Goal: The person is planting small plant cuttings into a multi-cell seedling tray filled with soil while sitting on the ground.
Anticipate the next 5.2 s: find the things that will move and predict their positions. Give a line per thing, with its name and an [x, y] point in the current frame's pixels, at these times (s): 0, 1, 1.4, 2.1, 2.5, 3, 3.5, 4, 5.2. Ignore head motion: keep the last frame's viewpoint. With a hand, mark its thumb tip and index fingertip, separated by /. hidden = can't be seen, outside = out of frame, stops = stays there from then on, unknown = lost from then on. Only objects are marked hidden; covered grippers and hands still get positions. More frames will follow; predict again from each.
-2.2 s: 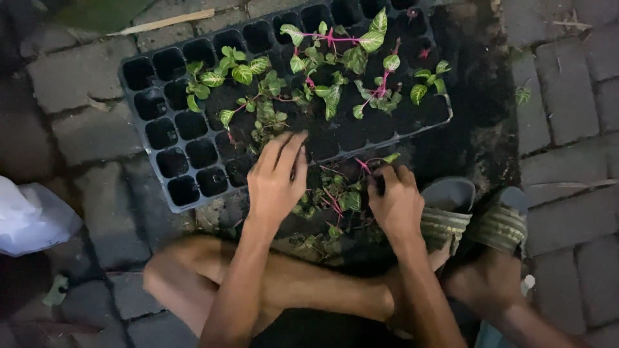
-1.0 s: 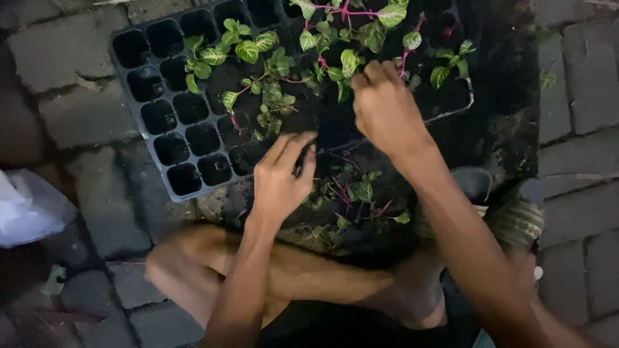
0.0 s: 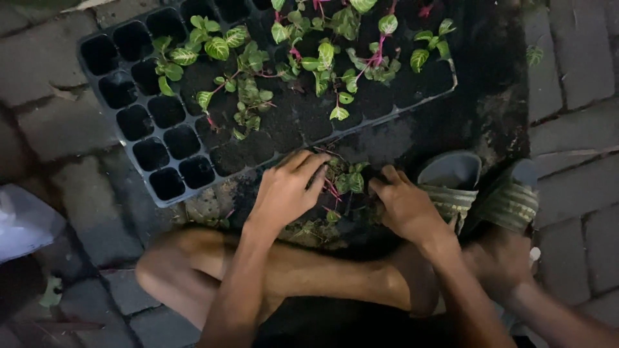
long pink-stemmed cutting with a pointed leaf: [372, 208] [455, 80] [444, 83] [450, 94] stops
leafy cutting with one pale variegated leaf: [348, 181] [348, 181] [348, 181] hidden hidden [329, 179] [325, 170] [335, 172] [288, 149]
left hand: [324, 168]/[329, 157] [315, 168]/[322, 155] [318, 169]/[325, 155] [331, 197]/[338, 189] [325, 197]/[335, 191] [318, 175]/[321, 163] [305, 170]/[310, 145] [325, 177]/[325, 157] [276, 169]/[280, 159]
right hand: [390, 208]/[370, 182] [475, 75]/[472, 58] [462, 79]/[458, 61] [363, 203]/[371, 210] [371, 207]/[372, 212] [381, 157]/[383, 143] [427, 89]/[429, 83] [413, 94]/[414, 91] [328, 187]/[328, 170]

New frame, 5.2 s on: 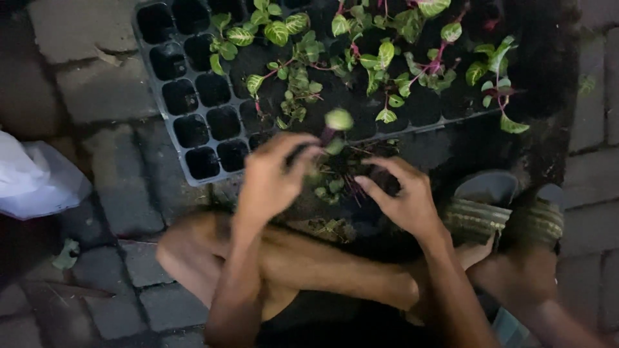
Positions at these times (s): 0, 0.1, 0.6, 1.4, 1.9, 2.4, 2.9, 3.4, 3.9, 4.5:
leafy cutting with one pale variegated leaf: [331, 135] [287, 125] [274, 130] [267, 150] [257, 156] [278, 137] [268, 135] stops
left hand: [315, 155]/[321, 145] [272, 141]/[277, 134] [252, 136]/[261, 128] [252, 158]/[255, 134] [245, 155]/[237, 154] [275, 153]/[262, 117] [329, 225]/[322, 216] [349, 190]/[346, 173] [346, 190]/[339, 174] [346, 191]/[337, 174]
right hand: [362, 180]/[363, 163] [367, 176]/[370, 161] [369, 168]/[373, 160] [368, 177]/[373, 166] [383, 172]/[386, 167] [364, 198]/[368, 187] [388, 232]/[388, 202] [391, 221]/[396, 217] [392, 225]/[394, 209] [436, 119]/[442, 99]

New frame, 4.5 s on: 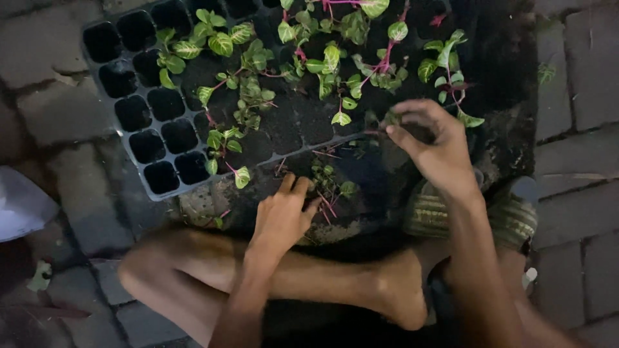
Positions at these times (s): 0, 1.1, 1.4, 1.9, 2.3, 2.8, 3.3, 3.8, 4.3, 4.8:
thin cutting with dull green leaves: [383, 123] [388, 111] [381, 106] [378, 113] stops
thin bare stem piece: hidden hidden hidden hidden [345, 149] [362, 133] [356, 134] [350, 145] [349, 152] hidden
thin bare stem piece: hidden hidden hidden hidden hidden [245, 144] [268, 160] [293, 185] [248, 141] hidden
left hand: [316, 202]/[307, 185] [344, 103]/[349, 90] [336, 149]/[339, 139] [317, 162]/[327, 154] [315, 168]/[322, 159] [227, 144]/[234, 133] [256, 160]/[259, 151] [278, 183]/[288, 176] [242, 148]/[247, 144] [256, 151]/[256, 144]
right hand: [390, 128]/[394, 107] [383, 117]/[375, 93] [373, 124]/[375, 100] [359, 159]/[358, 145] [359, 159]/[359, 148] [371, 140]/[370, 130] [361, 143]/[360, 130] [352, 153]/[351, 136] [350, 159]/[348, 147] [364, 120]/[361, 112]

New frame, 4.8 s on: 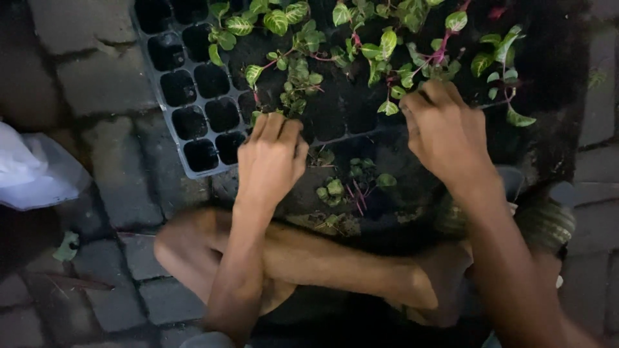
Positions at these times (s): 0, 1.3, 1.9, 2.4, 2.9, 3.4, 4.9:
small cutting with clustered green leaves: hidden hidden [379, 147] [383, 114] [374, 108] [370, 111] [375, 112]
tiny dark green sprig: hidden hidden [355, 166] [352, 162] [348, 144] [320, 116] [338, 110]
left hand: [297, 136]/[297, 129] [332, 182]/[319, 158] [351, 166]/[351, 150] [345, 166]/[358, 147] [335, 140]/[344, 124] [313, 107]/[328, 92] [333, 118]/[342, 100]
right hand: [409, 113]/[407, 104] [370, 179]/[371, 161] [388, 155]/[384, 141] [397, 123]/[397, 105] [386, 105]/[379, 94] [366, 114]/[362, 97] [389, 126]/[404, 112]

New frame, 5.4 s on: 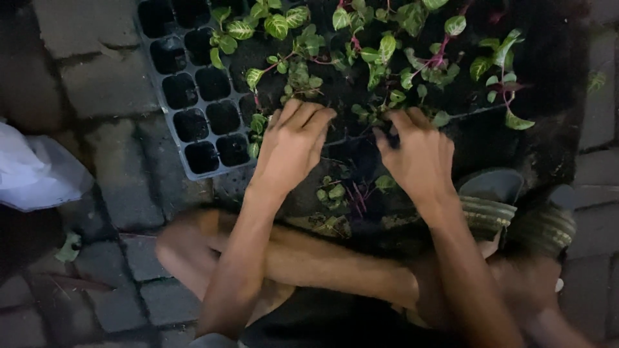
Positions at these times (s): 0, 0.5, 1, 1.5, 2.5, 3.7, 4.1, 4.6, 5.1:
small red-stemmed cutting: [356, 199] [356, 199] [359, 198] [362, 198] [375, 204] [373, 102] [361, 110] stops
left hand: [324, 123]/[333, 115] [320, 126]/[329, 124] [346, 188]/[365, 176] [327, 199]/[345, 182] [368, 127]/[378, 123] [318, 137]/[327, 130] [312, 136]/[320, 127] [326, 132]/[334, 121] [335, 131]/[342, 127]
right hand: [379, 130]/[388, 117] [383, 183]/[394, 169] [367, 208]/[378, 196] [365, 212]/[374, 196] [393, 201]/[379, 198] [377, 114]/[384, 103] [375, 122]/[376, 111] [392, 124]/[398, 109] [368, 171]/[365, 152]

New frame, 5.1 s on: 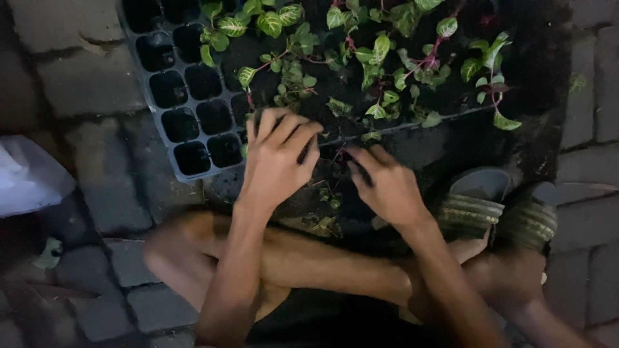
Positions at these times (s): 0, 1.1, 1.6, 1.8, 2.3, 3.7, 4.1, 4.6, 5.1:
left hand: [317, 132]/[324, 128] [296, 159]/[304, 150] [315, 177]/[317, 158] [336, 211]/[330, 176] [322, 194]/[319, 178] [558, 101]/[586, 62] [540, 146]/[532, 129] [337, 240]/[303, 217] outside
right hand: [351, 172]/[348, 153] [343, 127]/[334, 120] [335, 134]/[326, 116] [361, 171]/[364, 143] [347, 201]/[336, 164] [546, 101]/[590, 54] [484, 109]/[488, 93] [474, 125]/[506, 93] [458, 117]/[466, 93]

